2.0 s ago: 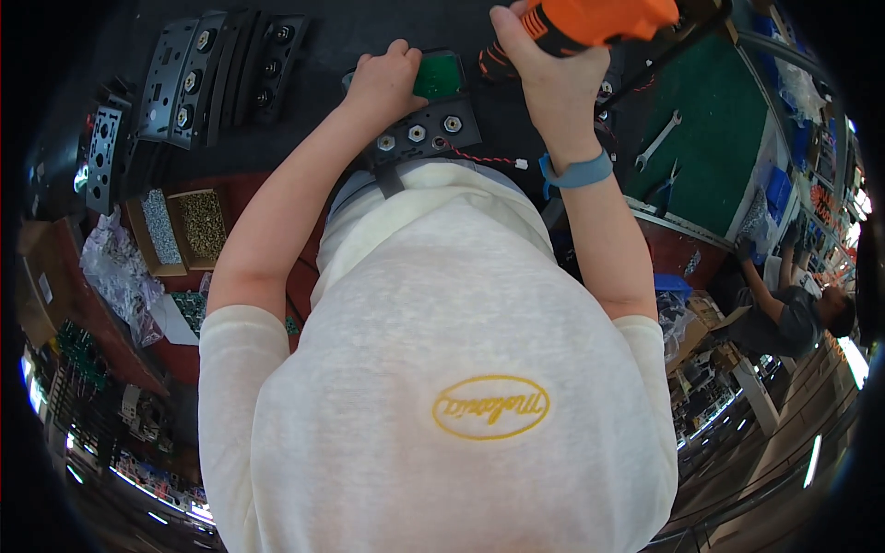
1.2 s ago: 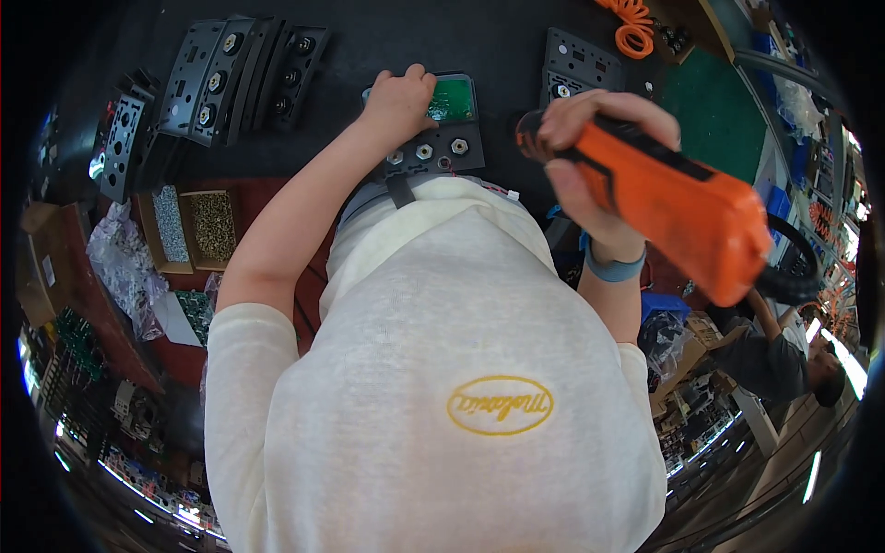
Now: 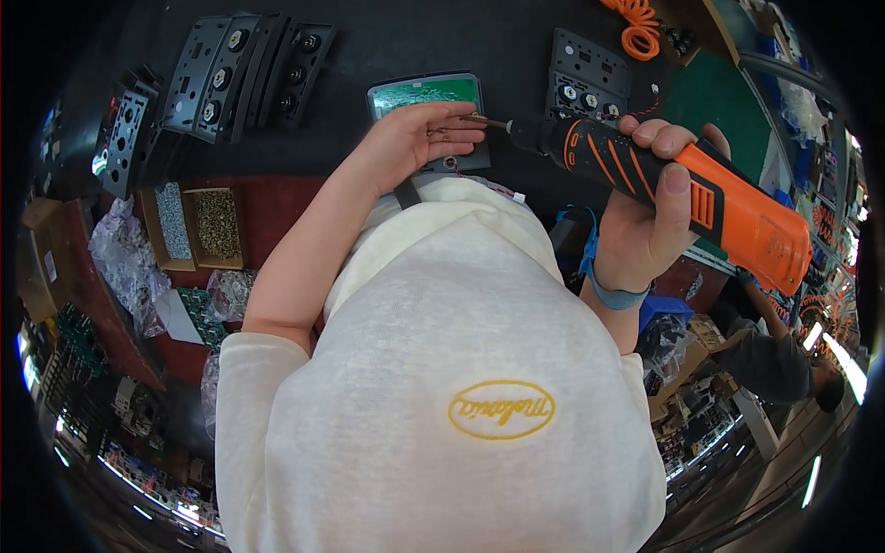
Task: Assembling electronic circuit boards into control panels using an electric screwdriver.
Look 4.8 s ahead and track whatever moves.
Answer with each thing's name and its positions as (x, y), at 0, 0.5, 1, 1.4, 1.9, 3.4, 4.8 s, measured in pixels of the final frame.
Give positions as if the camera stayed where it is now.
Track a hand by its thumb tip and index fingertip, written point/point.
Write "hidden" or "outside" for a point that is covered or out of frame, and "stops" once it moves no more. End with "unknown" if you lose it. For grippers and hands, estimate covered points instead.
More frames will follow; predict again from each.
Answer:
orange and black electric screwdriver: (666, 176) (668, 173) (667, 175) (663, 184) (666, 162) (649, 129) (621, 85)
handful of small brass screws: (441, 131) hidden hidden hidden (424, 120) hidden hidden
left hand: (445, 103)/(473, 109) (450, 118)/(462, 116) (447, 110)/(458, 117) (448, 113)/(457, 121) (440, 97)/(448, 104) (439, 123)/(419, 71) (423, 128)/(425, 83)
right hand: (673, 168)/(706, 123) (680, 169)/(710, 125) (680, 171)/(712, 127) (665, 183)/(709, 128) (672, 155)/(704, 109) (647, 105)/(671, 85) (587, 54)/(627, 44)

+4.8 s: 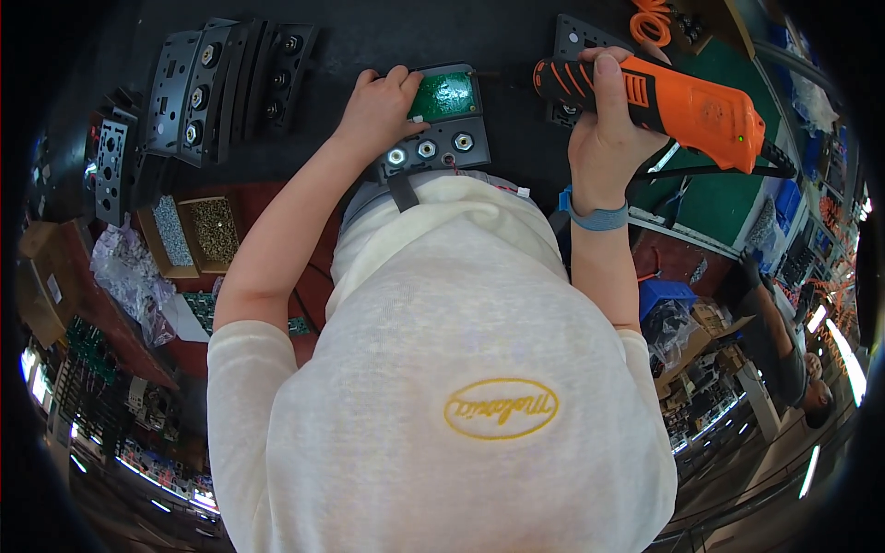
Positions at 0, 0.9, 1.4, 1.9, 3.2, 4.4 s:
orange and black electric screwdriver: (633, 94) (571, 29) (645, 86) (665, 138) hidden (474, 83)
left hand: (419, 123)/(418, 77) (420, 122)/(423, 76) (419, 120)/(418, 74) (387, 49)/(450, 71) (410, 126)/(420, 130) (379, 90)/(372, 88)
right hand: (598, 60)/(642, 46) (494, 28)/outside (580, 51)/(626, 9) (650, 116)/(696, 60) unknown

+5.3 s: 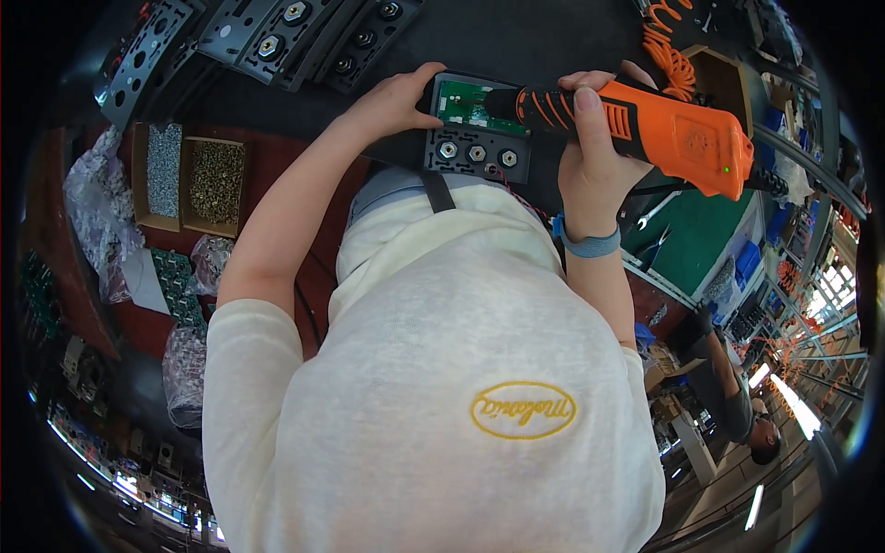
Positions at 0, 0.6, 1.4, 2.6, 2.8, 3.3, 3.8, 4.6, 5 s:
orange and black electric screwdriver: (617, 119) (588, 81) (516, 50) (622, 149) (624, 155) (628, 157) (626, 159) (623, 161) (590, 138)
left hand: (435, 126)/(441, 71) (435, 120)/(443, 65) (438, 123)/(442, 71) (432, 104)/(451, 105) (430, 106)/(444, 108) (427, 107)/(442, 111) (431, 110)/(443, 113) (432, 113)/(443, 122) (424, 115)/(425, 114)
right hand: (578, 90)/(623, 63) (545, 55)/(584, 32) (449, 49)/(481, 13) (590, 124)/(645, 78) (605, 131)/(647, 77) (609, 136)/(649, 83) (598, 140)/(652, 87) (584, 140)/(639, 84) (542, 117)/(593, 78)

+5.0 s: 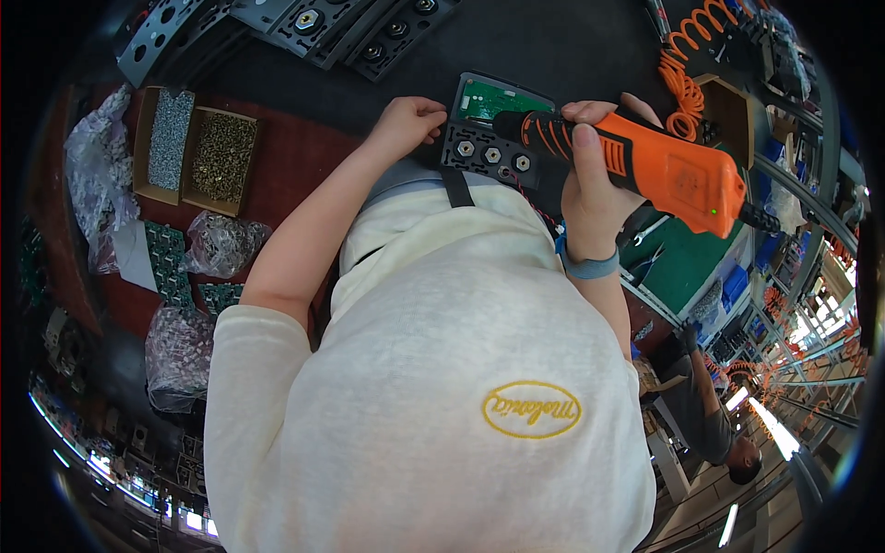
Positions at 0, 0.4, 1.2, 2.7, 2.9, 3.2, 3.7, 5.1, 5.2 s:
orange and black electric screwdriver: (617, 152) (599, 140) (570, 146) (596, 95) (586, 93) (672, 152) (677, 167) (679, 179) (679, 178)
left hand: (444, 112)/(443, 112) (450, 116)/(445, 113) (450, 128)/(448, 115) (449, 130)/(448, 117) (449, 130)/(448, 117) (448, 130)/(446, 114) (441, 130)/(440, 116) unknown
right hand: (575, 127)/(626, 97) (561, 116)/(603, 86) (510, 131)/(556, 87) (548, 65)/(603, 50) (541, 67)/(595, 46) (644, 117)/(689, 108) (656, 135)/(691, 134) (661, 146)/(694, 145) (662, 144)/(694, 145)

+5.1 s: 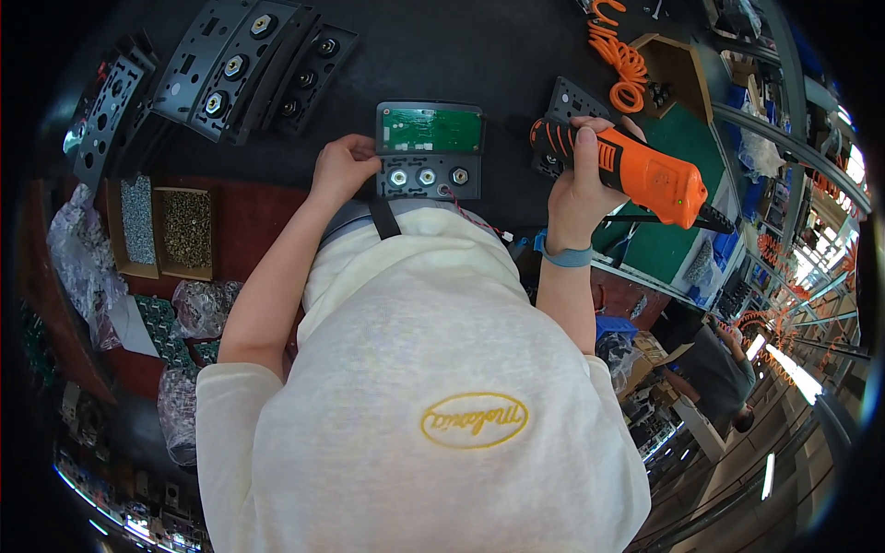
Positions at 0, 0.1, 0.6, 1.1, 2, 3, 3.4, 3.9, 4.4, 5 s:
orange and black electric screwdriver: (611, 160) (611, 159) (596, 161) (592, 139) (602, 192) (588, 184) (620, 214) (638, 306) (618, 286) (622, 290)
right hand: (583, 130)/(623, 118) (584, 128)/(623, 118) (562, 137)/(605, 115) (551, 111)/(595, 100) (571, 168)/(611, 148) (543, 164)/(588, 143) (561, 188)/(610, 162) (649, 303)/(648, 296) (621, 276)/(621, 279) (636, 269)/(636, 275)

